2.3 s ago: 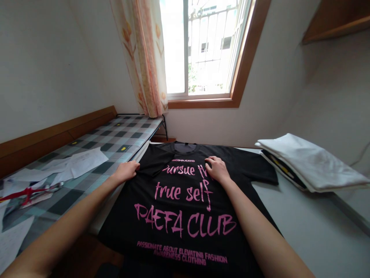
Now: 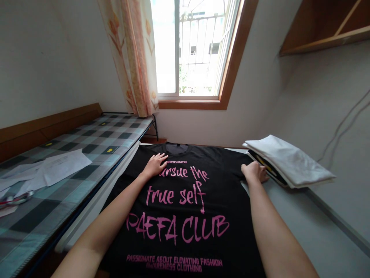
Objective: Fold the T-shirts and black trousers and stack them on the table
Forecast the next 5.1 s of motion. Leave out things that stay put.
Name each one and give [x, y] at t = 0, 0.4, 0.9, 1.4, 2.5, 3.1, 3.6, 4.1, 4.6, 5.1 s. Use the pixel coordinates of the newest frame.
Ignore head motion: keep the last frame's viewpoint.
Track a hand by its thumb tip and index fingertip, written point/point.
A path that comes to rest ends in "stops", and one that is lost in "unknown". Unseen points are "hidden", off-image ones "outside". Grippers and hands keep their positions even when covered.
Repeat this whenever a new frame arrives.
left hand: [168, 163]/[168, 156] [168, 162]/[168, 156] [167, 162]/[168, 155] [190, 157]/[196, 149] [195, 155]/[197, 150] [193, 152]/[196, 151] [189, 153]/[192, 153] [193, 153]/[194, 155] [194, 153]/[194, 154] [196, 155]/[196, 154]
right hand: [244, 166]/[250, 164] [222, 157]/[219, 149] [224, 170]/[219, 164] [234, 179]/[225, 171] [215, 180]/[207, 178] [216, 177]/[214, 176] [210, 181]/[209, 182] [209, 183]/[207, 181] [211, 179]/[211, 178] [214, 178]/[210, 178]

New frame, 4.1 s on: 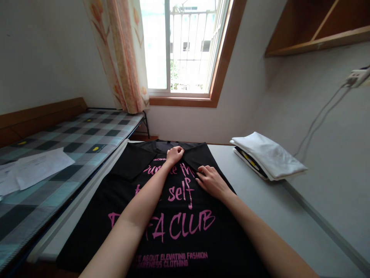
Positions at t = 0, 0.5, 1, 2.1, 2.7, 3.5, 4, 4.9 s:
left hand: [183, 150]/[184, 152] [184, 150]/[184, 151] [186, 152]/[185, 151] [182, 152]/[183, 151] [199, 165]/[199, 161] [202, 175]/[201, 158] [199, 166]/[195, 156] [194, 162]/[189, 153]
right hand: [197, 179]/[196, 177] [200, 175]/[200, 175] [203, 174]/[199, 174] [196, 181]/[192, 175] [206, 176]/[196, 168] [208, 173]/[208, 164] [204, 165]/[202, 159] [195, 164]/[196, 157]

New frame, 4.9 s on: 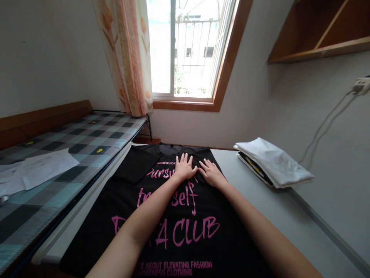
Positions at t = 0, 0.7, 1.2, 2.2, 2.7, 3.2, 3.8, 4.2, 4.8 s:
black T-shirt with pink lettering: [168, 214] [167, 213] [168, 214] [174, 198] [176, 195] [176, 194] [175, 192] [175, 194] [174, 195]
left hand: [197, 167]/[192, 157] [142, 154]/[142, 149] [134, 155]/[135, 153] [143, 146]/[145, 142] [144, 146]/[144, 144] [148, 154]/[146, 148] [146, 163]/[145, 156] [145, 169]/[144, 162] [129, 173]/[127, 163]
right hand: [198, 169]/[199, 162] [202, 168]/[202, 164] [209, 154]/[213, 156] [215, 147]/[217, 147] [215, 146]/[216, 145] [208, 152]/[212, 148] [216, 162]/[217, 158] [222, 171]/[226, 167] [228, 183]/[235, 190]

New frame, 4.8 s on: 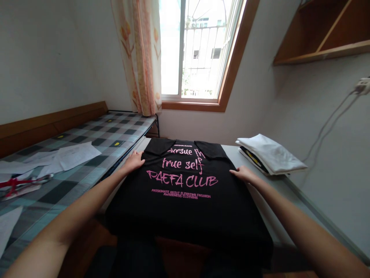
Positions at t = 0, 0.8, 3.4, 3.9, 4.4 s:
black T-shirt with pink lettering: [182, 179] [182, 180] [180, 200] [178, 208] [176, 210]
left hand: [145, 160]/[143, 153] [131, 184]/[129, 167] [106, 230]/[107, 225] [94, 254]/[97, 233] unknown
right hand: [229, 171]/[235, 177] [232, 188]/[240, 193] [259, 242]/[248, 229] [258, 273]/[264, 272] outside

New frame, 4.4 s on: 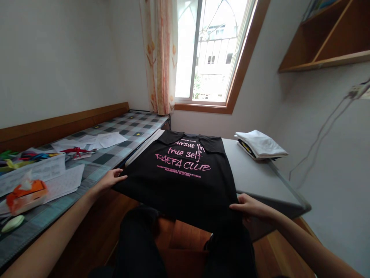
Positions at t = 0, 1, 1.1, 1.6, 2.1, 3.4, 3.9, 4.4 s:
black T-shirt with pink lettering: [183, 165] [186, 158] [187, 158] [184, 160] [183, 150] [157, 157] [188, 151] [195, 156]
right hand: [226, 208]/[236, 212] [182, 164]/[188, 168] [184, 162]/[189, 169] [217, 143]/[220, 147] [213, 138]/[216, 137] [202, 140]/[204, 141] [246, 160]/[249, 162] [239, 151]/[240, 153]

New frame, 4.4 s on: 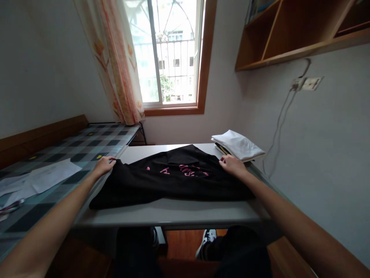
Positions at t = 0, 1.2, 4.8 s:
black T-shirt with pink lettering: [172, 178] [177, 169] [164, 173]
left hand: [116, 162]/[116, 161] [144, 148]/[143, 147] [106, 173]/[104, 174]
right hand: [220, 161]/[221, 162] [201, 142]/[203, 140] [220, 171]/[222, 170]

